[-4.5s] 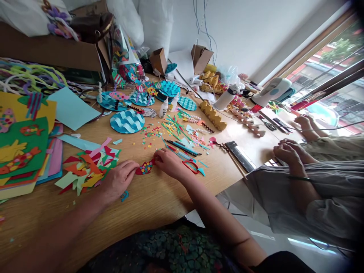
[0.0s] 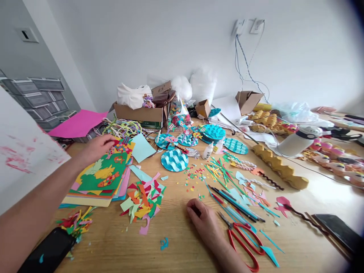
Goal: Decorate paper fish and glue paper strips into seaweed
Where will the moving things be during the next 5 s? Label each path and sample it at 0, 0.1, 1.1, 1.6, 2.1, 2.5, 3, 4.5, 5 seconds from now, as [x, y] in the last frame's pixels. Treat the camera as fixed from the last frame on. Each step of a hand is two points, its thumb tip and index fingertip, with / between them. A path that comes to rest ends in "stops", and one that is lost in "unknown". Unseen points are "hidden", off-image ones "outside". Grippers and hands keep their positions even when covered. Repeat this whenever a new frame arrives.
red polka-dot paper fish: [115, 142] [108, 135] [111, 138] [113, 138] [114, 137] [114, 137] [115, 137] hidden hidden
left hand: [115, 144]/[116, 144] [106, 136]/[108, 136] [116, 131]/[115, 130] [118, 134]/[116, 133] [118, 137]/[116, 135] unknown

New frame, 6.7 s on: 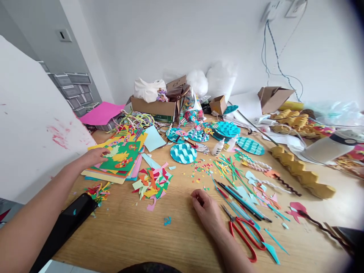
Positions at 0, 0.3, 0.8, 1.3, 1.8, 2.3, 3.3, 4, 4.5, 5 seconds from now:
green paper fish: hidden hidden [107, 159] [120, 161] [144, 165] [176, 181] [185, 187] [186, 199] stops
left hand: [109, 159]/[111, 155] [101, 159]/[108, 154] [110, 160]/[110, 158] unknown
right hand: [195, 199]/[192, 200] [195, 199]/[191, 201] [194, 200]/[191, 201] [194, 200]/[190, 201] [189, 199]/[185, 196] [186, 185]/[187, 186] [197, 191]/[197, 190] [198, 197]/[194, 196] [216, 199]/[212, 198] [213, 213]/[209, 214]

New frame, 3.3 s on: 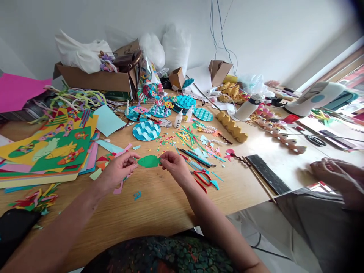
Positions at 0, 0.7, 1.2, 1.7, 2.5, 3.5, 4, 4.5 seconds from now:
green paper fish: [149, 162] [154, 171] stops
yellow paper fish: [64, 150] [64, 150] [64, 150] [64, 150] [64, 150] hidden [73, 142] [122, 155]
left hand: [140, 165]/[140, 159] [142, 175]/[149, 176] [127, 166]/[134, 165] [122, 182]/[128, 181] [55, 153]/[53, 152] unknown
right hand: [160, 161]/[160, 161] [164, 167]/[161, 167] [177, 163]/[174, 163] [176, 174]/[173, 176] [171, 182]/[168, 185] stops

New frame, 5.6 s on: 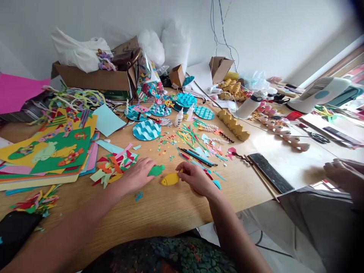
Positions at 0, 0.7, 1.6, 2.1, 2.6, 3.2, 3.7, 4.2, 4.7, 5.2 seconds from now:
yellow paper fish: [170, 179] [169, 182] [169, 184] [163, 173] [155, 171] [155, 179] [155, 179] [155, 179] [155, 176] [157, 176]
right hand: [180, 175]/[177, 173] [177, 177]/[174, 176] [175, 178]/[173, 180] [170, 169]/[170, 170] [163, 167]/[162, 167] [163, 174]/[160, 176] [163, 174]/[160, 176] [163, 174]/[160, 176] [162, 173]/[159, 173] [163, 172]/[161, 171]

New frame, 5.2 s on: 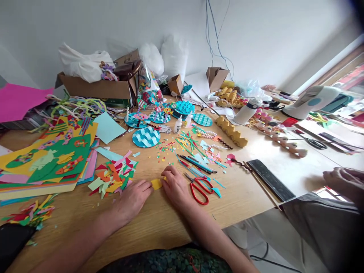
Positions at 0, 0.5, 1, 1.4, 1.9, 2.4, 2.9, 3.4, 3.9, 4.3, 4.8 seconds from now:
white glue bottle with dark label: [177, 125] [177, 125] [177, 125] [177, 125] [178, 122] [162, 146] [159, 158] [156, 163] [150, 166] [147, 164] [154, 169]
left hand: [145, 193]/[155, 193] [142, 190]/[154, 191] [142, 190]/[156, 190] [141, 193]/[157, 189] [141, 192]/[157, 189] [142, 191]/[156, 190] [145, 188]/[148, 192] [144, 182]/[144, 170] [149, 170]/[152, 161] [144, 163]/[146, 157] [145, 161]/[153, 160]
right hand: [163, 180]/[160, 179] [159, 184]/[159, 186] [170, 170]/[168, 168] [178, 133]/[183, 126] [174, 128]/[177, 126] [156, 153]/[158, 149] [155, 166]/[158, 158] [151, 172]/[154, 162] [149, 174]/[148, 169] [146, 179]/[150, 162] [150, 175]/[154, 162]

